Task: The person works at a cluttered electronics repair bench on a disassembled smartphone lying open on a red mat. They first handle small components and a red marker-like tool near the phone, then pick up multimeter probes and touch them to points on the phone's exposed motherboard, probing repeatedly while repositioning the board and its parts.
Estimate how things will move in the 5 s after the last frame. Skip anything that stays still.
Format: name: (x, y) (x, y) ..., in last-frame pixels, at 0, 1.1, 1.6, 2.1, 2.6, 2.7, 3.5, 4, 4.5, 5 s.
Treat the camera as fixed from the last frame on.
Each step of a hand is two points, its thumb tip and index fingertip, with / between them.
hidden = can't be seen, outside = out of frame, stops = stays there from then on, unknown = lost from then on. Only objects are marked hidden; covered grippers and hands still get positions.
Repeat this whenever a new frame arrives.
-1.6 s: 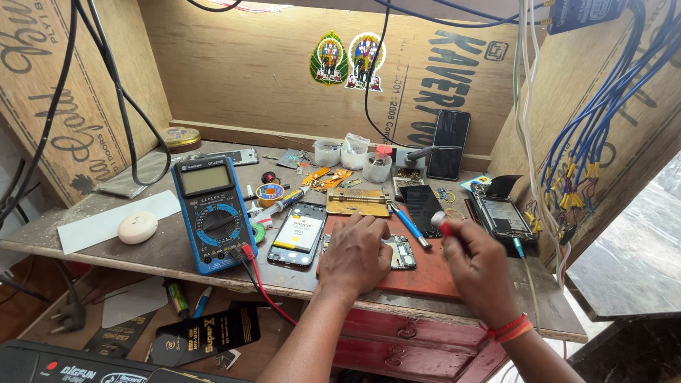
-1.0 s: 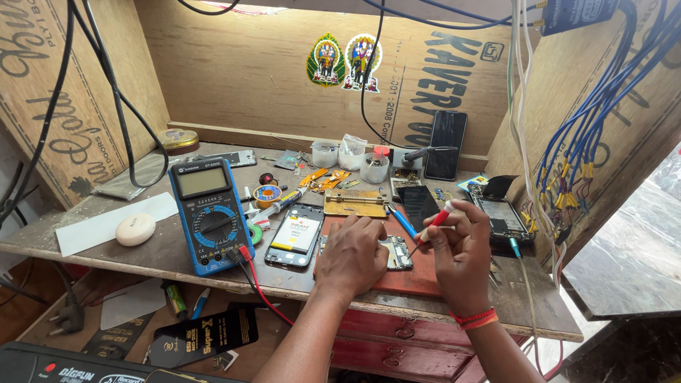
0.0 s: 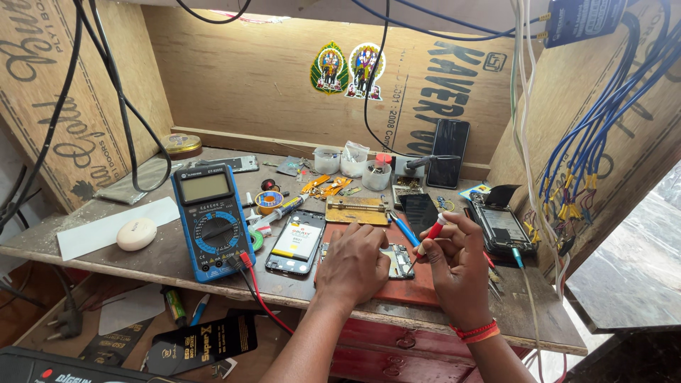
red precision screwdriver: (430, 235) (439, 236) (442, 237) (459, 233) (451, 238) (447, 242) (458, 238) (424, 255) (445, 240) (437, 233)
silver phone chassis with exposed motherboard: (389, 262) (398, 261) (403, 260) (402, 260) (400, 261) (401, 261) (400, 262) (395, 262) (378, 261) (378, 261)
opened phone with raised black flap: (502, 226) (502, 226) (502, 226) (502, 226) (502, 226) (502, 226) (502, 226) (502, 226) (502, 226) (434, 204)
left hand: (381, 256)/(382, 247) (396, 253)/(395, 244) (402, 251)/(402, 244) (405, 251)/(404, 244) (405, 252)/(405, 245) (406, 253)/(405, 245) (409, 256)/(406, 248) (393, 256)/(393, 246) (330, 252)/(330, 244) (312, 249)/(312, 241)
right hand: (427, 243)/(443, 216) (422, 250)/(448, 214) (433, 256)/(447, 221) (440, 246)/(472, 210) (441, 258)/(463, 224) (437, 261)/(455, 227) (441, 254)/(471, 217) (417, 271)/(429, 244) (434, 239)/(448, 221) (419, 230)/(443, 225)

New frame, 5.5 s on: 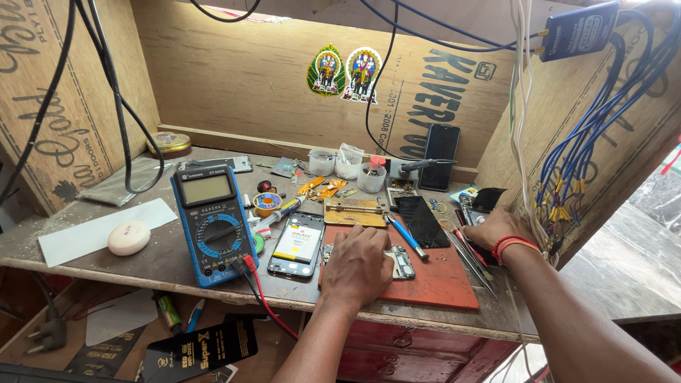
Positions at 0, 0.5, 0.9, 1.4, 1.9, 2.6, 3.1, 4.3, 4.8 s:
red precision screwdriver: (484, 231) (475, 225) (496, 279) (511, 307) (523, 307) (506, 312) (500, 310) hidden hidden
opened phone with raised black flap: (480, 216) (470, 215) (474, 254) (488, 280) (499, 279) (482, 282) (475, 281) (497, 215) (497, 217)
left hand: (386, 257)/(384, 251) (392, 255)/(391, 246) (404, 256)/(405, 246) (419, 260)/(418, 247) (424, 260)/(422, 246) (414, 262)/(409, 249) (405, 260)/(405, 247) (404, 253)/(401, 242) (407, 253)/(405, 242)
right hand: (464, 230)/(493, 229) (459, 231)/(501, 208) (469, 283)/(509, 249) (480, 309)/(521, 263) (489, 308)/(528, 260) (472, 313)/(513, 258) (467, 312)/(511, 262) (490, 227)/(518, 220) (490, 231)/(521, 216)

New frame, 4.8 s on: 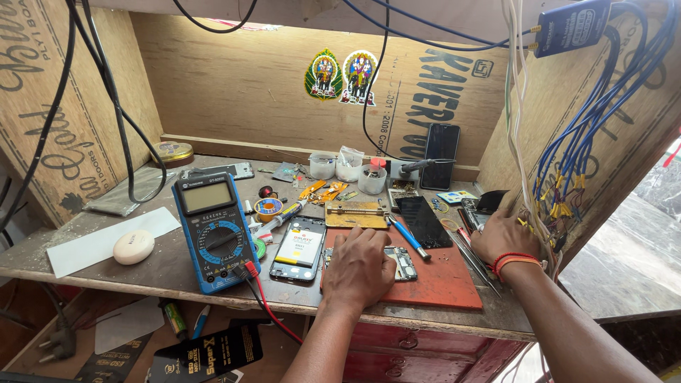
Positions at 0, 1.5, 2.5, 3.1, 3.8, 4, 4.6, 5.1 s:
silver phone chassis with exposed motherboard: (397, 264) (429, 268) (432, 272) (445, 273) stops
opened phone with raised black flap: (481, 218) (613, 248) stops
left hand: (387, 258)/(385, 247) (435, 271)/(443, 277) (437, 276)/(446, 280) (451, 276)/(457, 278) stops
right hand: (476, 232)/(507, 217) (475, 245)/(489, 226) (473, 256)/(487, 233) (481, 263)/(493, 235) (468, 267)/(490, 234) (480, 265)/(489, 235) (472, 269)/(489, 237) (480, 261)/(493, 231)

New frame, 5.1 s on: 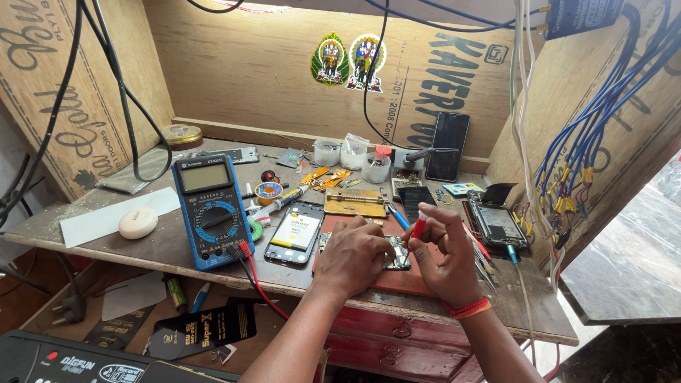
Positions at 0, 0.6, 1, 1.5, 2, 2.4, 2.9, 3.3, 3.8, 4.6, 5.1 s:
red precision screwdriver: (418, 228) (494, 216) (488, 214) (492, 214) (499, 213) (487, 212) (487, 210) (449, 211) (412, 239) (415, 243) (410, 238)
left hand: (385, 254)/(391, 256) (360, 216)/(360, 192) (331, 213)/(328, 197) (321, 226)/(318, 210) (324, 229)/(322, 211) (312, 228)/(310, 208) (316, 225)/(314, 205) (328, 234)/(325, 220) (335, 237)/(331, 223) (348, 238)/(346, 226) (394, 274)/(372, 239)
right hand: (414, 238)/(426, 206) (497, 212)/(528, 201) (489, 211)/(517, 197) (493, 212)/(524, 196) (502, 213)/(534, 196) (485, 211)/(517, 194) (484, 209)/(515, 192) (440, 216)/(456, 208) (423, 232)/(435, 231) (443, 236)/(451, 236) (428, 243)/(437, 237)

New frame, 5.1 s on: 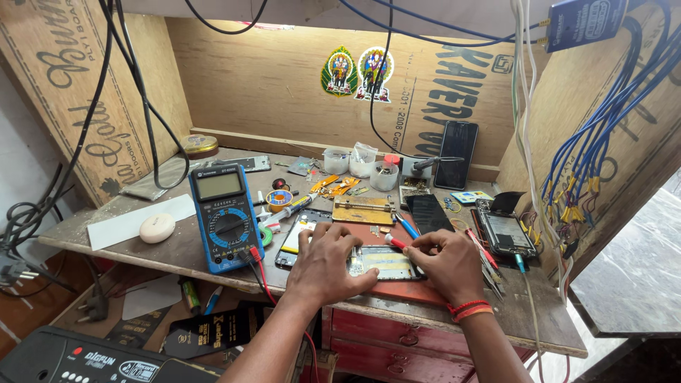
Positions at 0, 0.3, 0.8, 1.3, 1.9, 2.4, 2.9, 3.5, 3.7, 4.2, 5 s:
red precision screwdriver: (400, 245) (407, 238) (382, 239) (367, 239) (332, 226) stops
silver phone chassis with exposed motherboard: (380, 263) (378, 261) (368, 259) (364, 258) (355, 258) (355, 258) (355, 258) (355, 258) (355, 258) (341, 256) (347, 241)
left hand: (372, 277)/(355, 245) (367, 272)/(354, 239) (353, 273)/(342, 231) (345, 274)/(327, 220) (296, 232)/(298, 214) (303, 240)/(306, 233) (282, 224)/(287, 211) (275, 222)/(278, 210) (271, 221)/(275, 208) (268, 227)/(274, 213) (274, 226)/(277, 215)
right hand: (407, 250)/(415, 244) (414, 243)/(421, 240) (403, 246)/(411, 248) (392, 246)/(405, 252) (414, 230)/(419, 242) (405, 228)/(409, 232) (345, 224)/(342, 216) (333, 224)/(334, 218) (331, 213)/(335, 208) (327, 272)/(313, 219) (328, 270)/(331, 266)

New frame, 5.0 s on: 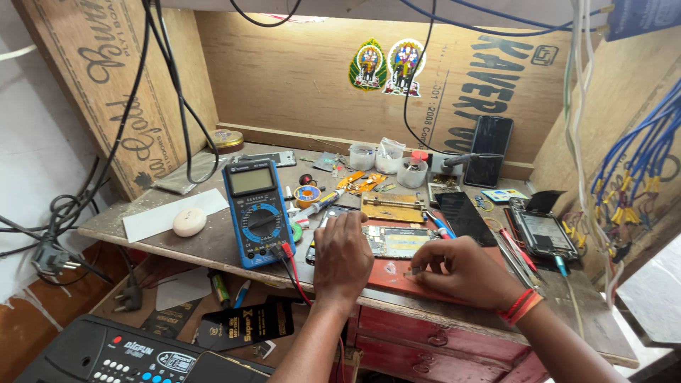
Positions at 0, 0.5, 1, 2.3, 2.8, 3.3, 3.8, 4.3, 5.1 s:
red multimeter probe lead: (304, 297) (304, 297) (304, 297) (304, 297) (304, 297) (304, 297) (304, 297) (304, 297) (327, 308)
left hand: (359, 228)/(361, 217) (374, 232)/(377, 220) (368, 233)/(371, 222) (383, 224)/(380, 218) (383, 222)/(381, 217) (405, 235)/(403, 233) (406, 240)/(404, 240) (405, 239)/(404, 239) (481, 379)/(491, 354)
right hand: (418, 277)/(420, 272) (437, 286)/(432, 273) (446, 265)/(449, 261) unknown

